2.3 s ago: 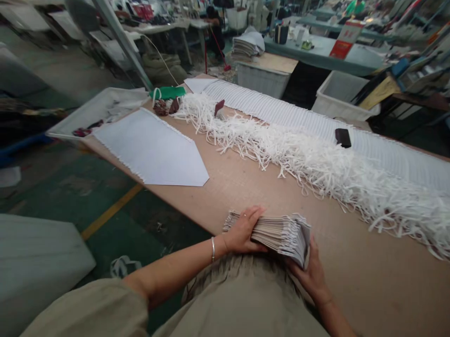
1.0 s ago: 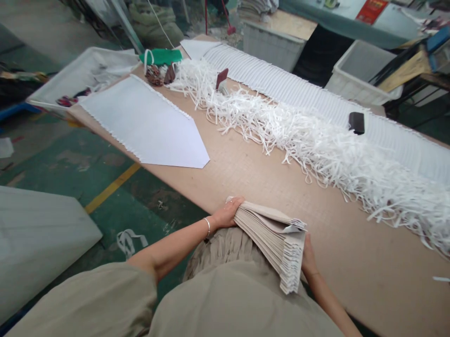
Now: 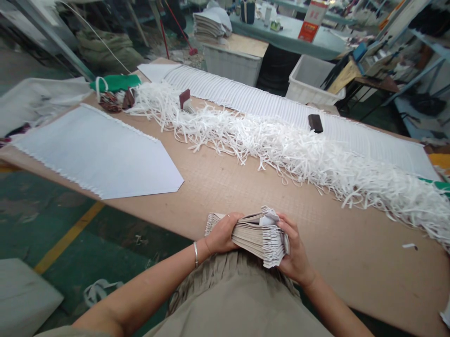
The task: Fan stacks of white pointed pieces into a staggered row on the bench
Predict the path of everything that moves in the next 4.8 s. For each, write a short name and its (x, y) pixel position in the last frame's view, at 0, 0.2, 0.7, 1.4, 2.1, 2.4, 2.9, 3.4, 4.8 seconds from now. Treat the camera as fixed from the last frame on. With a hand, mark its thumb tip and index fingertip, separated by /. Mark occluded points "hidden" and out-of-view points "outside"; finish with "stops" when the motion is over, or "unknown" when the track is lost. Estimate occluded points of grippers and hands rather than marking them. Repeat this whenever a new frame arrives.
stack of white pointed pieces: (253, 240) (252, 238) (253, 240) (251, 234) (251, 226) (248, 228) (251, 226) (247, 225) (248, 219)
stack of white pointed pieces: (258, 224) (257, 222) (258, 225) (257, 220) (250, 222) (249, 224) (251, 219) (248, 217) (338, 258)
left hand: (245, 242)/(246, 221) (245, 244)/(246, 220) (245, 242)/(247, 220) (237, 239)/(236, 216) (239, 219)/(232, 211) (239, 220)/(229, 210) (239, 218)/(228, 210) (237, 216)/(227, 208) (233, 215)/(228, 209)
right hand: (268, 252)/(279, 224) (265, 254)/(278, 218) (269, 253)/(275, 222) (274, 247)/(282, 228) (271, 231)/(269, 225) (266, 210)/(267, 207) (254, 189)/(257, 190) (265, 216)/(269, 213) (348, 244)/(351, 234)

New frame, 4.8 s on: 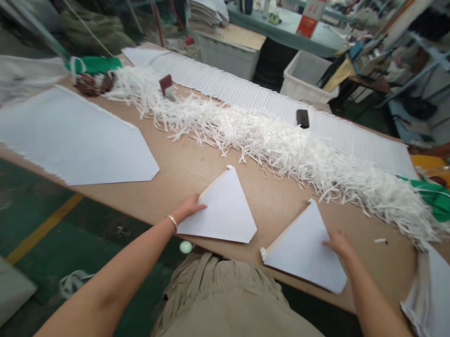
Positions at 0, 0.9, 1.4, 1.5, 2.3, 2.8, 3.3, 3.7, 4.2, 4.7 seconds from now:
stack of white pointed pieces: (224, 212) (199, 201) (176, 191) (173, 190) (182, 189) (110, 167) (108, 168) (115, 168) (118, 169) (106, 170)
stack of white pointed pieces: (308, 253) (276, 223) hidden hidden hidden hidden hidden hidden hidden hidden
left hand: (207, 207)/(203, 201) (168, 211)/(167, 213) (138, 193)/(137, 191) (129, 189)/(135, 190) (140, 196)/(146, 195) (58, 183)/(74, 184) (55, 177)/(65, 185) (67, 180)/(70, 186) (58, 174)/(70, 184) (65, 177)/(72, 186)
right hand: (320, 240)/(326, 230) (208, 174)/(211, 173) (193, 158)/(199, 156) (191, 158)/(197, 156) (198, 161)/(201, 161) (130, 138)/(136, 139) (125, 132)/(133, 137) (127, 136)/(135, 136) (131, 135)/(138, 136) (89, 168)/(91, 152)

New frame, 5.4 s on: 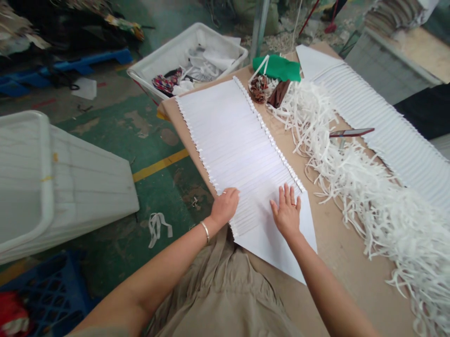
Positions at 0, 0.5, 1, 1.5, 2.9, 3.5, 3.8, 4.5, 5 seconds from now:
stack of white pointed pieces: (276, 227) (282, 232) (285, 237) (283, 234) (288, 236) (289, 238) (290, 236) (292, 240) (291, 242)
left hand: (239, 201)/(242, 196) (255, 210)/(260, 195) (256, 208)/(263, 196) (258, 207)/(265, 195) (262, 210)/(270, 199) (265, 211)/(276, 206) (264, 211)/(274, 205) (262, 210)/(275, 204) (252, 204)/(265, 198)
right hand: (271, 204)/(279, 188) (273, 218)/(280, 203) (282, 224)/(291, 209) (266, 207)/(274, 193) (265, 212)/(274, 198) (274, 214)/(285, 201) unknown

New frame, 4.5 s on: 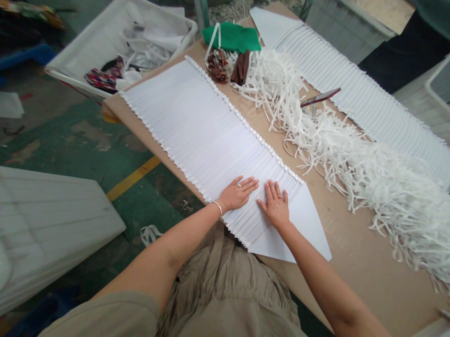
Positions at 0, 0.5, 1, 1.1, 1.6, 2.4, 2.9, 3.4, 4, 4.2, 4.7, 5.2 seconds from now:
stack of white pointed pieces: (281, 217) (281, 219) (278, 215) (277, 215) (276, 215) (279, 213) (278, 216) (280, 215) (283, 217) (284, 218) (287, 220) (292, 224)
left hand: (248, 196)/(259, 187) (237, 193)/(248, 184) (238, 195)/(249, 186) (238, 195)/(248, 186) (236, 192)/(246, 183) (247, 203)/(256, 193) (248, 206)/(256, 193) (253, 207)/(262, 196) (260, 211)/(269, 200) (260, 211)/(269, 201) (266, 214)/(274, 203) (269, 217)/(279, 206)
right hand: (260, 201)/(268, 184) (259, 199)/(267, 182) (252, 194)/(263, 177) (251, 194)/(263, 176) (247, 194)/(254, 175) (259, 197)/(272, 181) (259, 201)/(271, 183) (264, 204)/(278, 187) (265, 209)/(278, 191) unknown

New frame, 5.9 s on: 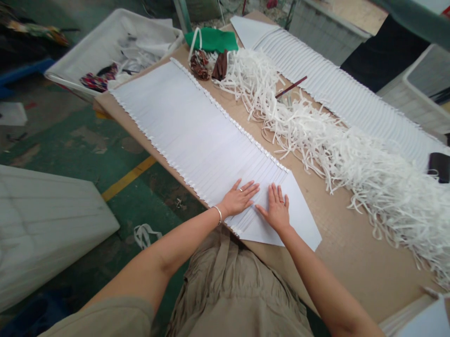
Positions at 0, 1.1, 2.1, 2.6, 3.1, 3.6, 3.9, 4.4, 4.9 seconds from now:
stack of white pointed pieces: (269, 204) (278, 216) (277, 213) (272, 213) (271, 212) (269, 211) (274, 215) (279, 215) (275, 213)
left hand: (253, 203)/(261, 192) (257, 208)/(266, 197) (253, 205)/(262, 194) (242, 209)/(249, 198) (232, 220)/(239, 206) (232, 218)/(240, 206) (246, 215)/(255, 206) (249, 215)/(257, 204) unknown
right hand: (258, 206)/(270, 188) (282, 221)/(289, 205) (268, 192)/(269, 180) (266, 187)/(270, 173) (259, 197)/(266, 177) (264, 196)/(271, 179) (263, 214)/(270, 195) (270, 213)/(278, 195) (272, 210)/(281, 193)

